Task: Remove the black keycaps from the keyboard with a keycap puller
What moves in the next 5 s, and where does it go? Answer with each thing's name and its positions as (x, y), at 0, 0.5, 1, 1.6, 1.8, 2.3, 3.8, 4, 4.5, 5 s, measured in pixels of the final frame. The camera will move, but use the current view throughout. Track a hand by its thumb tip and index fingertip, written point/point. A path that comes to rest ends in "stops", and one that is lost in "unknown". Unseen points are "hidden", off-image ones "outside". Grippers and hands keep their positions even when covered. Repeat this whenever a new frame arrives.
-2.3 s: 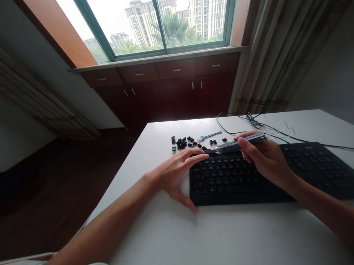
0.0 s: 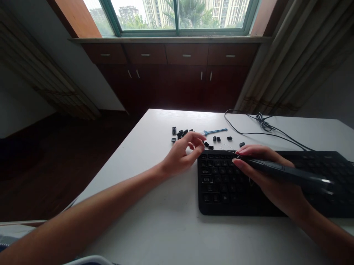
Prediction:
dark gray wire keycap puller: (274, 170) (266, 176) (262, 178) (265, 160) (265, 159) (265, 157) (251, 149) (257, 153) (263, 159) (259, 158)
left hand: (204, 147)/(207, 140) (216, 161)/(223, 152) (219, 169)/(229, 159) (211, 154)/(221, 147) (211, 152)/(219, 144) (215, 157)/(221, 152) (219, 169)/(230, 165) (220, 170)/(227, 167) (218, 167)/(228, 161) (218, 168)/(226, 160)
right hand: (237, 162)/(240, 155) (233, 168)/(235, 161) (232, 172)/(232, 162) (240, 160)/(237, 169) (238, 159)/(236, 168) (236, 159)/(234, 161) (237, 159)/(234, 165) (235, 160)/(231, 162) (234, 160)/(230, 158) (233, 162)/(233, 152)

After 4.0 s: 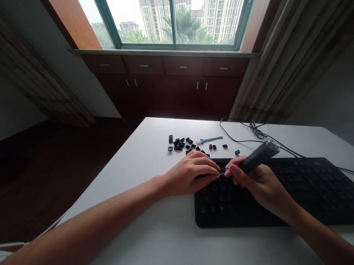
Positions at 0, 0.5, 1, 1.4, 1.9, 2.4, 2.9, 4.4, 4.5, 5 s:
dark gray wire keycap puller: (251, 162) (257, 167) (254, 167) (258, 169) (259, 168) (257, 168) (262, 169) (255, 161) (255, 161) (253, 166)
left hand: (217, 179)/(223, 176) (214, 176)/(224, 170) (214, 178)/(222, 169) (213, 171)/(219, 166) (213, 171)/(219, 164) (215, 177)/(221, 167) (213, 173)/(219, 163) (217, 186)/(219, 163) (219, 199)/(220, 185) (223, 206)/(233, 190)
right hand: (231, 169)/(227, 171) (229, 169)/(226, 166) (229, 172)/(228, 160) (231, 171)/(232, 161) (233, 173)/(233, 161) (231, 172)/(228, 162) (233, 170)/(229, 168) (244, 156)/(229, 158) (244, 155)/(230, 160) (243, 161)/(223, 161)

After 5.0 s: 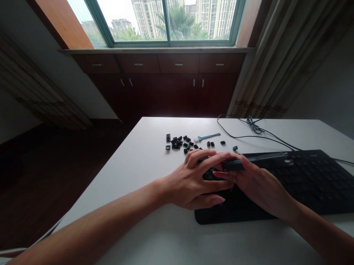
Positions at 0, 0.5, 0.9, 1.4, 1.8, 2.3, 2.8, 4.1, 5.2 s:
dark gray wire keycap puller: (250, 161) (246, 164) (245, 166) (238, 161) (243, 164) (249, 166) (255, 164) (238, 147) (246, 155)
left hand: (222, 202)/(231, 186) (222, 199)/(235, 179) (220, 201)/(236, 178) (219, 202)/(231, 170) (221, 206)/(232, 173) (218, 213)/(235, 179) (204, 164)/(209, 161) (209, 172)/(213, 167) (210, 177)/(213, 171)
right hand: (240, 157)/(220, 157) (236, 158)/(218, 152) (248, 194)/(225, 156) (232, 169)/(224, 148) (230, 169)/(221, 153) (230, 165)/(218, 159) (234, 163)/(223, 163) (221, 150)/(220, 151) (225, 153)/(223, 165)

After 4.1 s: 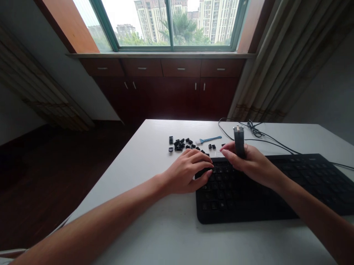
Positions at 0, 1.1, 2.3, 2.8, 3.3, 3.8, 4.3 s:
dark gray wire keycap puller: (240, 149) (247, 157) (244, 159) (238, 158) (218, 159) stops
left hand: (211, 173)/(215, 169) (212, 178)/(215, 173) (210, 176)/(217, 173) (211, 176)/(216, 174) (211, 176)/(216, 174) (210, 176)/(215, 174) (210, 177)/(213, 176)
right hand: (223, 152)/(221, 153) (226, 155)/(225, 167) (228, 167)/(221, 164) (225, 163)/(217, 161) (222, 167)/(219, 170) (222, 166)/(212, 168) (222, 164)/(208, 164)

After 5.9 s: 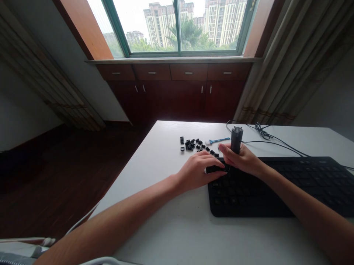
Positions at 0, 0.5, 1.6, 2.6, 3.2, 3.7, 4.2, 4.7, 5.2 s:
dark gray wire keycap puller: (235, 147) (235, 150) (235, 155) (237, 155) (238, 152) (248, 140) stops
black keycap: hidden hidden hidden hidden hidden (218, 155) (201, 144) (198, 147) hidden
left hand: (226, 175)/(225, 168) (224, 175)/(228, 173) (228, 184)/(238, 171) (228, 180)/(239, 171) (230, 171)/(236, 175) (217, 159)/(219, 153) (202, 145)/(204, 141) (199, 149)/(200, 146) (207, 155)/(210, 151)
right hand: (219, 147)/(230, 162) (219, 151)/(228, 164) (217, 151)/(228, 163) (218, 151)/(230, 164) (220, 147)/(230, 162) (231, 134)/(235, 156) stops

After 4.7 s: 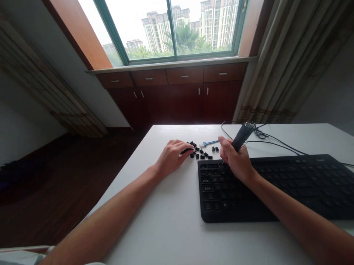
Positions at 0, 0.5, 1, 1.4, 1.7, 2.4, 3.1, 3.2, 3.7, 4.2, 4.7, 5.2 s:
dark gray wire keycap puller: (238, 142) (237, 143) (234, 147) (229, 150) (227, 151) (223, 156) (224, 155) (227, 153) (228, 151) (225, 155) (221, 154) (224, 157)
left hand: (193, 152)/(194, 149) (199, 158)/(202, 154) (212, 182)/(215, 175) (214, 186)/(217, 179) (214, 184)/(216, 179) (212, 183)/(214, 180) (220, 196)/(229, 182) (219, 192)/(228, 182) (214, 183)/(213, 180) (214, 183)/(215, 182) (214, 183)/(214, 182) (211, 190)/(219, 183)
right hand: (219, 137)/(227, 158) (219, 137)/(226, 159) (214, 144)/(226, 166) (210, 149)/(223, 170) (209, 151)/(222, 171) (206, 161)/(218, 172) (207, 153)/(219, 167) (209, 150)/(220, 166) (211, 151)/(222, 168) (207, 156)/(220, 170) (204, 157)/(216, 169) (205, 162)/(214, 173)

